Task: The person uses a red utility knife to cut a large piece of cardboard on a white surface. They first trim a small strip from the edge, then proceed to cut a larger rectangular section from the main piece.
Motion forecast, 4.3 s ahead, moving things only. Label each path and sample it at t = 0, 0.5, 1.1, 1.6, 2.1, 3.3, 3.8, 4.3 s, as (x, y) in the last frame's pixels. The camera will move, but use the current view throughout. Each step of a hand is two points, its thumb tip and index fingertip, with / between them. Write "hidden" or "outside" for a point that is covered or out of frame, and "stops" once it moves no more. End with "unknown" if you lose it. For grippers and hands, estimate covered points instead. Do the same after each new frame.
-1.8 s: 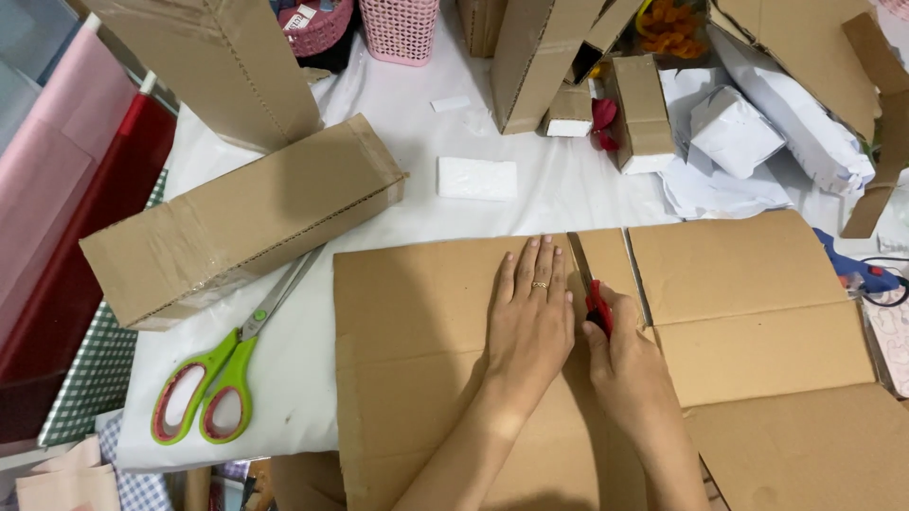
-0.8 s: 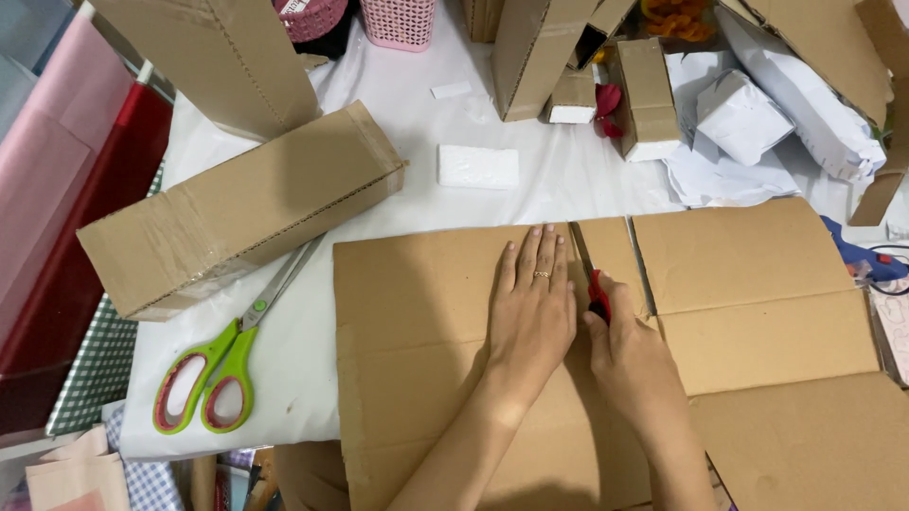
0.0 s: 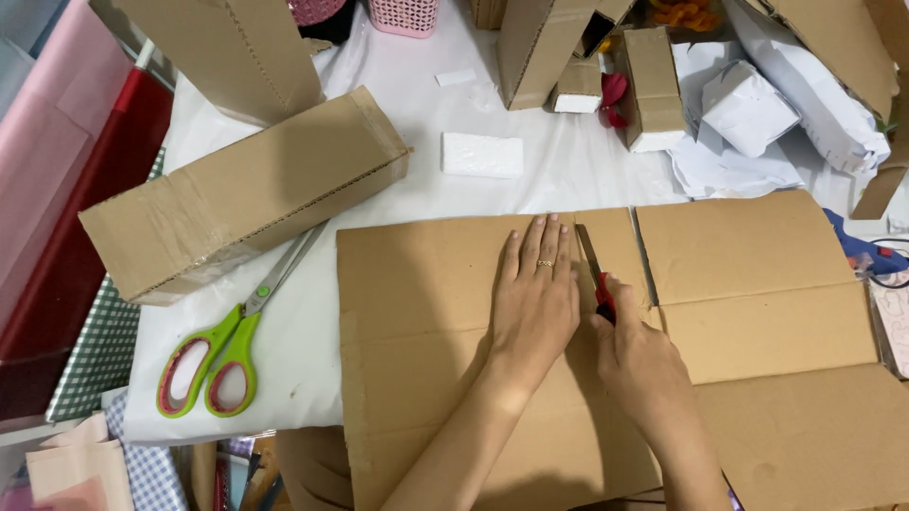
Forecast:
red utility knife: (601, 285) (606, 299) (608, 316) (610, 331) (614, 350) (620, 400) (626, 425) (633, 450)
right hand: (601, 321)/(607, 286) (607, 336)/(611, 301) (607, 355)/(614, 320) (608, 370)/(615, 334) (615, 392)/(620, 351) (615, 449)/(624, 401) (622, 477)/(633, 427) (629, 499)/(642, 447)

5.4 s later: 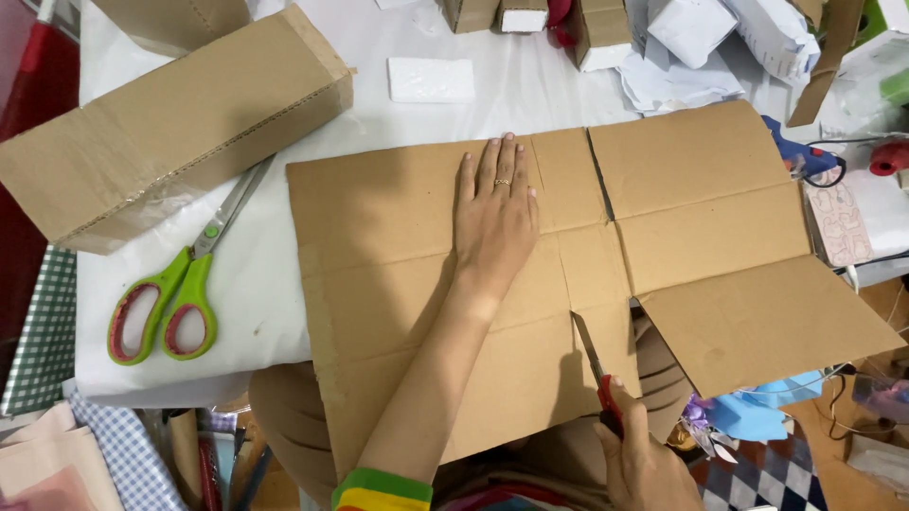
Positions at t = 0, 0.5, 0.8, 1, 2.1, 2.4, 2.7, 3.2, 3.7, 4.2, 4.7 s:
red utility knife: (604, 387) (604, 399) (605, 408) (603, 408) (599, 436) (589, 453) (596, 461) (598, 463) (602, 466) (610, 470) (622, 486)
right hand: (602, 435)/(615, 382) (601, 446)/(615, 394) (602, 454)/(616, 404) (601, 456)/(616, 404) (596, 483)/(608, 431) (585, 494)/(600, 447) (594, 498)/(602, 458) (598, 500)/(605, 461) (600, 502)/(609, 459) (608, 504)/(617, 459) outside/(626, 490)

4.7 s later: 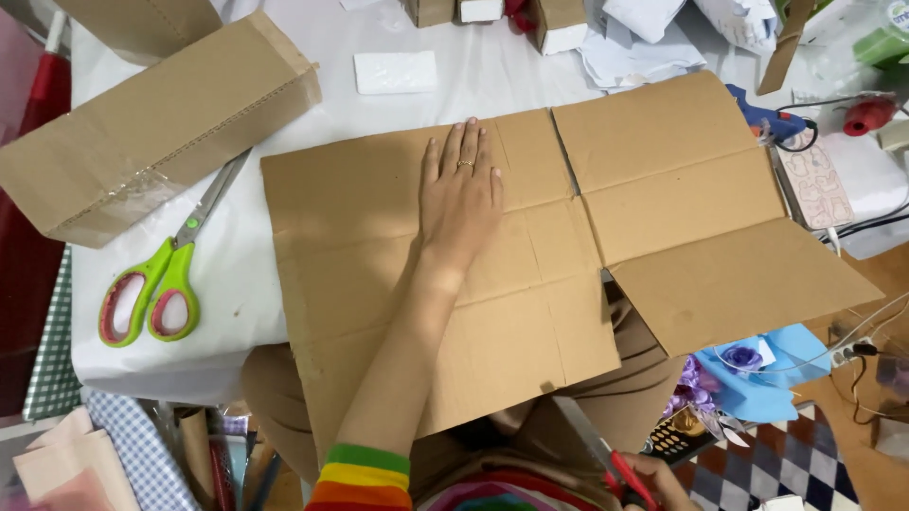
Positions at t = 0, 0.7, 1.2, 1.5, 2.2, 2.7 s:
red utility knife: (614, 461) (539, 212) (515, 161) stops
right hand: (624, 503)/(618, 466) (541, 252)/(544, 211) (519, 198)/(520, 159) (516, 197)/(518, 160) (508, 192)/(512, 161) (506, 190)/(511, 164)

